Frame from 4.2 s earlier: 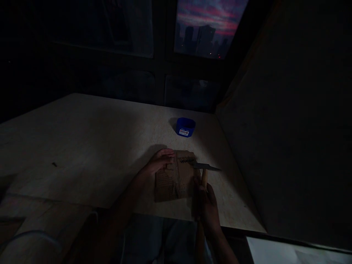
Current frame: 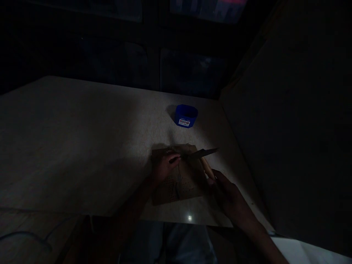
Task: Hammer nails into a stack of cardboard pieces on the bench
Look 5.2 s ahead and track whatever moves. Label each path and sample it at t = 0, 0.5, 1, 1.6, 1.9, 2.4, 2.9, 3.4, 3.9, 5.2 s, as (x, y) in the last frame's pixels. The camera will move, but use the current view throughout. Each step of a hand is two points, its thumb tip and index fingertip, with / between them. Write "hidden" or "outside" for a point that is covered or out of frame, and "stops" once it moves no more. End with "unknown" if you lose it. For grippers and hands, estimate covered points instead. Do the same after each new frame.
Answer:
wooden-handled hammer: (211, 175) (202, 169) (203, 168) (215, 171) (216, 173) (216, 181) (224, 180) (222, 178) (220, 177) (215, 164)
left hand: (180, 159)/(182, 157) (180, 160)/(181, 160) (180, 159)/(182, 159) (180, 163)/(181, 156) (179, 158)/(176, 149) (164, 145)/(161, 140) (190, 161)/(193, 143) (188, 157)/(192, 145) (189, 157)/(194, 146) (187, 156)/(191, 147)
right hand: (209, 181)/(203, 172) (199, 172)/(194, 166) (202, 172)/(197, 164) (212, 173)/(207, 167) (214, 175)/(208, 170) (214, 181)/(206, 179) (222, 181)/(215, 178) (220, 179)/(214, 177) (217, 177)/(210, 178) (213, 166)/(205, 162)

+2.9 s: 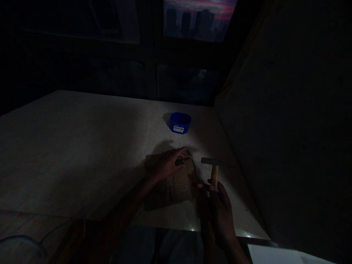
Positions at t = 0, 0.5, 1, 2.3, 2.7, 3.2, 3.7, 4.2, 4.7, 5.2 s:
wooden-handled hammer: (214, 183) (213, 182) (210, 181) (205, 168) (203, 167) (198, 170) (206, 166) (208, 177) (207, 181) (206, 182)
left hand: (183, 166)/(186, 148) (182, 162)/(185, 150) (183, 162)/(187, 152) (181, 162)/(184, 152) (182, 162)/(184, 155) (181, 162)/(184, 155) (182, 162)/(185, 154) (179, 160)/(184, 150) (187, 165)/(189, 157) (186, 162)/(186, 161)
right hand: (211, 184)/(207, 182) (209, 183)/(205, 182) (206, 181)/(201, 182) (202, 170)/(196, 167) (199, 169)/(195, 166) (197, 169)/(194, 167) (202, 167)/(199, 166) (204, 175)/(201, 175) (203, 180)/(199, 179) (203, 180)/(198, 180)

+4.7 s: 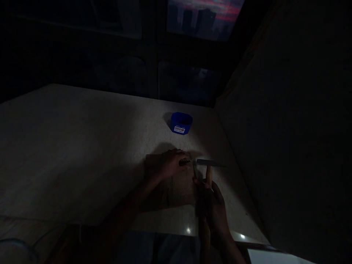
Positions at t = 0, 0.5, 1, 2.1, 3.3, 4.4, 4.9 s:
wooden-handled hammer: (208, 184) (207, 185) (208, 185) (224, 232) (227, 194) (231, 213) (231, 213)
stack of cardboard pieces: (170, 180) (170, 180) (170, 180) hidden (209, 174) stops
right hand: (205, 183)/(200, 182) (205, 184)/(199, 182) (204, 184)/(199, 183) (225, 236)/(214, 232) (231, 211)/(228, 185) (165, 241)/(157, 236) (162, 240)/(156, 234)

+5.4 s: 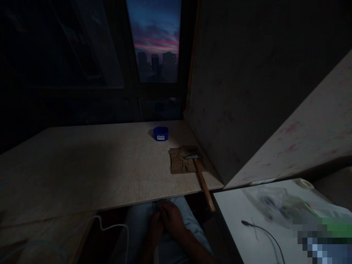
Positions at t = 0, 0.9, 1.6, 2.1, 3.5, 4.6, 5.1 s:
wooden-handled hammer: (201, 178) (200, 168) (198, 164) (154, 170) (118, 176) (98, 182) (98, 182)
stack of cardboard pieces: (185, 160) (186, 160) (169, 167) (102, 199) (77, 215) (72, 216) (72, 216)
bunch of dark nails: (191, 151) (191, 151) (174, 155) (105, 181) (87, 191) hidden (84, 178)
left hand: (165, 213)/(166, 217) (181, 166)/(178, 162) (170, 177)/(165, 167) (98, 213)/(95, 206) (86, 193)/(90, 189) (93, 193)/(83, 186) (93, 191)/(81, 186)
right hand: (162, 210)/(156, 211) (202, 178)/(201, 172) (197, 168)/(196, 165) (155, 173)/(155, 173) (129, 174)/(129, 175) unknown

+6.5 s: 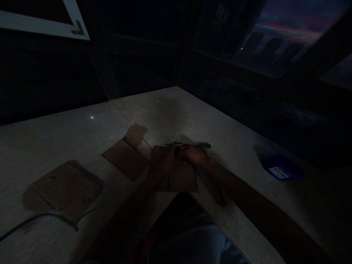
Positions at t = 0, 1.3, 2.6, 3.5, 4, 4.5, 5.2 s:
wooden-handled hammer: (211, 169) (211, 169) (211, 169) (211, 167) (232, 192) outside outside
stack of cardboard pieces: (173, 169) (173, 169) (173, 169) (172, 167) (173, 169) (190, 188) (240, 201)
left hand: (184, 163)/(178, 142) (165, 147)/(161, 138) (167, 146)/(170, 147) (185, 163)/(186, 164) (191, 175)/(189, 161) (209, 200)/(206, 179) (263, 226)/(259, 203)

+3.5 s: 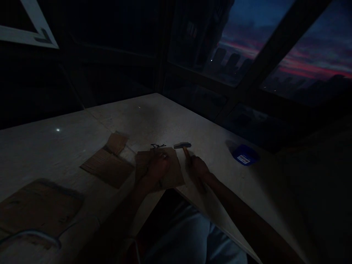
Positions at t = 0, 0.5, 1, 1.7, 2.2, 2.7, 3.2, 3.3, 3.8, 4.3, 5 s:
wooden-handled hammer: (191, 163) (206, 177) (260, 219) (294, 212) (294, 210) (295, 212) (293, 209) (292, 209) (287, 207) (292, 209) (287, 211)
stack of cardboard pieces: (158, 169) (159, 170) (176, 185) (218, 188) (217, 188) (220, 189) (224, 191) (222, 190) (217, 189) (219, 190) (222, 190)
left hand: (170, 164)/(171, 165) (176, 174)/(174, 161) (194, 193)/(190, 175) (237, 204)/(232, 186) (231, 203)/(228, 186) (216, 173)/(213, 169) (234, 206)/(231, 184) (229, 201)/(223, 180) (218, 208)/(219, 192) (221, 216)/(224, 200) (212, 210)/(221, 203)
right hand: (187, 162)/(190, 161) (193, 171)/(197, 173) (233, 205)/(228, 203) (262, 200)/(258, 201) (259, 199)/(254, 199) (255, 198)/(251, 196) (255, 200)/(256, 201) (255, 198)/(256, 200) (250, 198)/(249, 197) (248, 203)/(251, 201) (249, 213)/(248, 198)

